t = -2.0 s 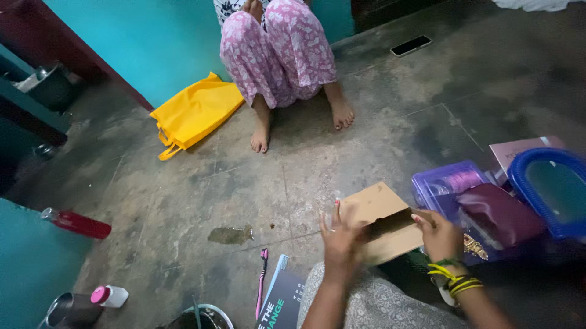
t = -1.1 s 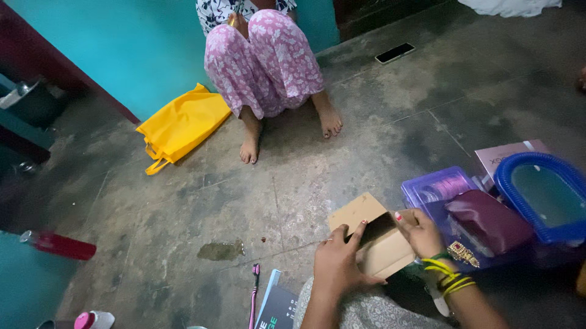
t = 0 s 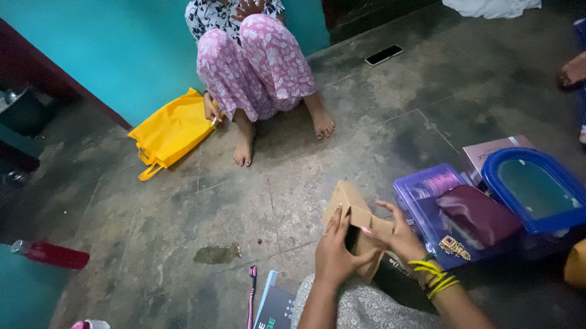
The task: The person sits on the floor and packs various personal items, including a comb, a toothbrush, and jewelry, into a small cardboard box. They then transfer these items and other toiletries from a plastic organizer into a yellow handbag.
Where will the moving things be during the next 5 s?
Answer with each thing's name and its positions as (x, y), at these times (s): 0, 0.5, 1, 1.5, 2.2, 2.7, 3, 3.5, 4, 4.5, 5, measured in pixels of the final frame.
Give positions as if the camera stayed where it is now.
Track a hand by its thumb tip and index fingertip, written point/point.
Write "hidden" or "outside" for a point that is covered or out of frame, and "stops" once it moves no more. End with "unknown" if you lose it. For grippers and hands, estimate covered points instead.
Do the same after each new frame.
small brown cardboard box: (357, 228) (365, 245) (368, 247) (388, 257) (395, 259) (391, 266) (398, 257) (398, 256) (398, 256) (395, 251) (397, 257)
white-strap wristwatch: hidden hidden hidden hidden hidden hidden hidden hidden hidden (439, 266) (410, 247)
left hand: (377, 255)/(350, 211) (369, 267)/(347, 226) (370, 278)/(354, 224) (385, 291)/(375, 246) (390, 294)/(378, 248) (389, 290)/(379, 245) (388, 286)/(376, 236) (387, 287)/(379, 230) (388, 285)/(378, 230) (389, 281)/(376, 224) (390, 284)/(381, 228)
right hand: (369, 230)/(379, 206) (391, 243)/(399, 221) (395, 247)/(397, 229) (412, 251)/(421, 232) (414, 216)/(426, 204) (392, 239)/(374, 215) (454, 258)/(441, 255) (409, 279)/(399, 261) (423, 280)/(423, 280) (444, 271)/(444, 261) (444, 260)/(436, 254)

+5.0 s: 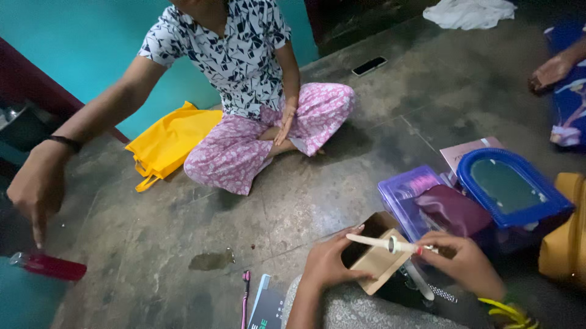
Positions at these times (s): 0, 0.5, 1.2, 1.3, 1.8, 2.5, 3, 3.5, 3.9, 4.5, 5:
white-strap wristwatch: (392, 244) (410, 238) hidden hidden hidden hidden hidden hidden hidden hidden hidden
grey-strap wristwatch: (418, 279) (418, 279) (418, 279) (418, 279) (413, 271) (440, 274) (411, 248) (424, 234) (453, 233) (378, 241) hidden
right hand: (422, 254)/(415, 249) (438, 240)/(432, 236) (398, 248)/(392, 234) (416, 245)/(410, 235) (420, 291)/(419, 293) (451, 235)/(444, 229) (424, 246)/(427, 210) (415, 246)/(419, 215) (438, 244)/(429, 222) (394, 251)/(392, 238) (375, 246)/(368, 238)

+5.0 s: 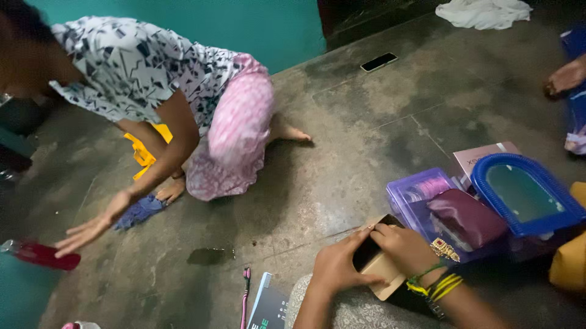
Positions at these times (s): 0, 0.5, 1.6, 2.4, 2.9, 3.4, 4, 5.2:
silver metal watch with pale dial: hidden hidden (450, 278) (438, 250) (471, 248) (465, 258) (460, 262) (457, 246)
right hand: (384, 247)/(377, 238) (392, 249)/(374, 234) (454, 294)/(446, 282) (438, 262)/(426, 230) (489, 253)/(455, 227) (476, 250)/(441, 227) (448, 287)/(453, 220) (463, 257)/(451, 245)

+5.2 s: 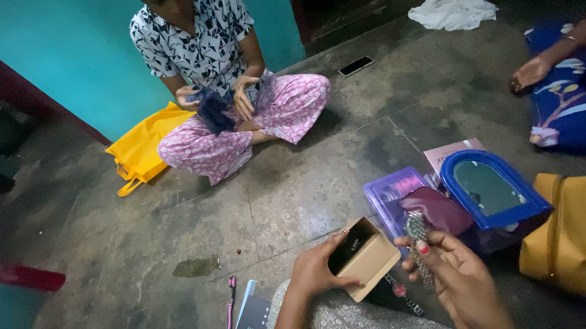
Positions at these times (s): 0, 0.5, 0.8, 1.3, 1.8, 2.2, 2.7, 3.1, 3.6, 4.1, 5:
silver metal watch with pale dial: (418, 239) (405, 278) (385, 247) hidden hidden hidden hidden hidden hidden hidden hidden
metal watch with red dial: (399, 290) (399, 290) (399, 290) (399, 290) (399, 290) (411, 294) (423, 299) (408, 249) (401, 229) (401, 233) (378, 253)
right hand: (429, 251)/(419, 240) (429, 278)/(424, 259) (405, 251)/(393, 234) (367, 244)/(364, 241) (413, 236)/(397, 226) (412, 287)/(409, 283) (421, 310)/(421, 299) (422, 285)/(425, 277) (410, 256)/(394, 221) (414, 239)/(399, 236) (392, 261)/(390, 254)

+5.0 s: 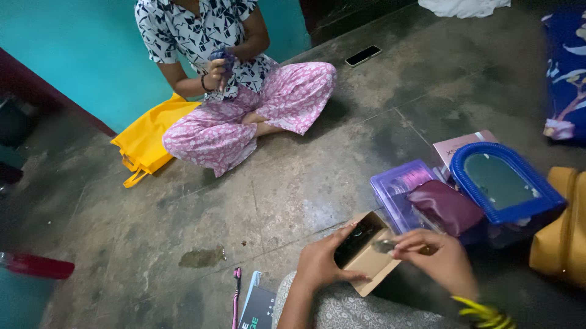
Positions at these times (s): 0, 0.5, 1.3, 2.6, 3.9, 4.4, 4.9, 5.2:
small brown cardboard box: (368, 253) (363, 259) (368, 250) (371, 242) (357, 249) (347, 251) (360, 262) (367, 262)
blue comb and pink toothbrush: (244, 297) (244, 297) (244, 297) (246, 293) (382, 278) (371, 270) (388, 260) (416, 277)
left hand: (368, 281)/(352, 222) (369, 280)/(358, 225) (351, 251)/(344, 230) (254, 301)/(236, 293) (384, 279)/(382, 264) (372, 272)/(366, 259) (360, 274)/(350, 255) (343, 264)/(341, 254)
right hand: (398, 253)/(396, 246) (369, 269)/(366, 255) (387, 273)/(372, 252) (394, 272)/(376, 253) (386, 287)/(379, 269) (374, 269)/(374, 231) (379, 247)/(376, 226) (406, 277)/(392, 259)

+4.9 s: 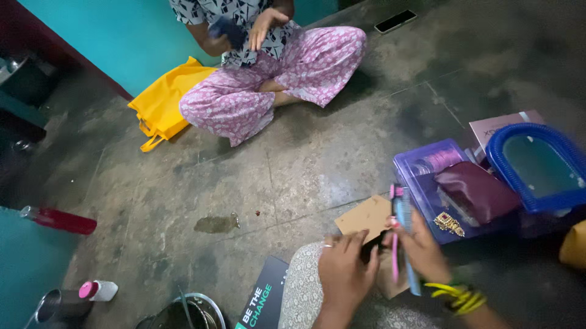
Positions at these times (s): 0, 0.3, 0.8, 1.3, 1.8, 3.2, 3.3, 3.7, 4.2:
small brown cardboard box: (374, 239) (380, 240) (376, 236) (377, 237) (378, 240) (396, 242) (394, 241) (390, 233) (384, 234)
blue comb and pink toothbrush: (403, 239) (431, 258) (387, 247) (380, 230) (381, 230) (392, 232) (392, 232) (392, 232) hidden
left hand: (373, 251)/(364, 232) (355, 240)/(354, 230) (353, 235)/(351, 228) (354, 235)/(352, 228) (353, 237)/(353, 230) (367, 244)/(362, 221) (367, 242)/(365, 223) (364, 248)/(368, 224) (358, 236)/(360, 224)
right hand: (394, 226)/(393, 205) (420, 258)/(406, 239) (379, 238)/(367, 234) (376, 219)/(371, 218) (380, 230)/(373, 224) (439, 230)/(414, 220) (435, 234)/(409, 222) (423, 218)/(418, 211) (406, 213)/(408, 214)

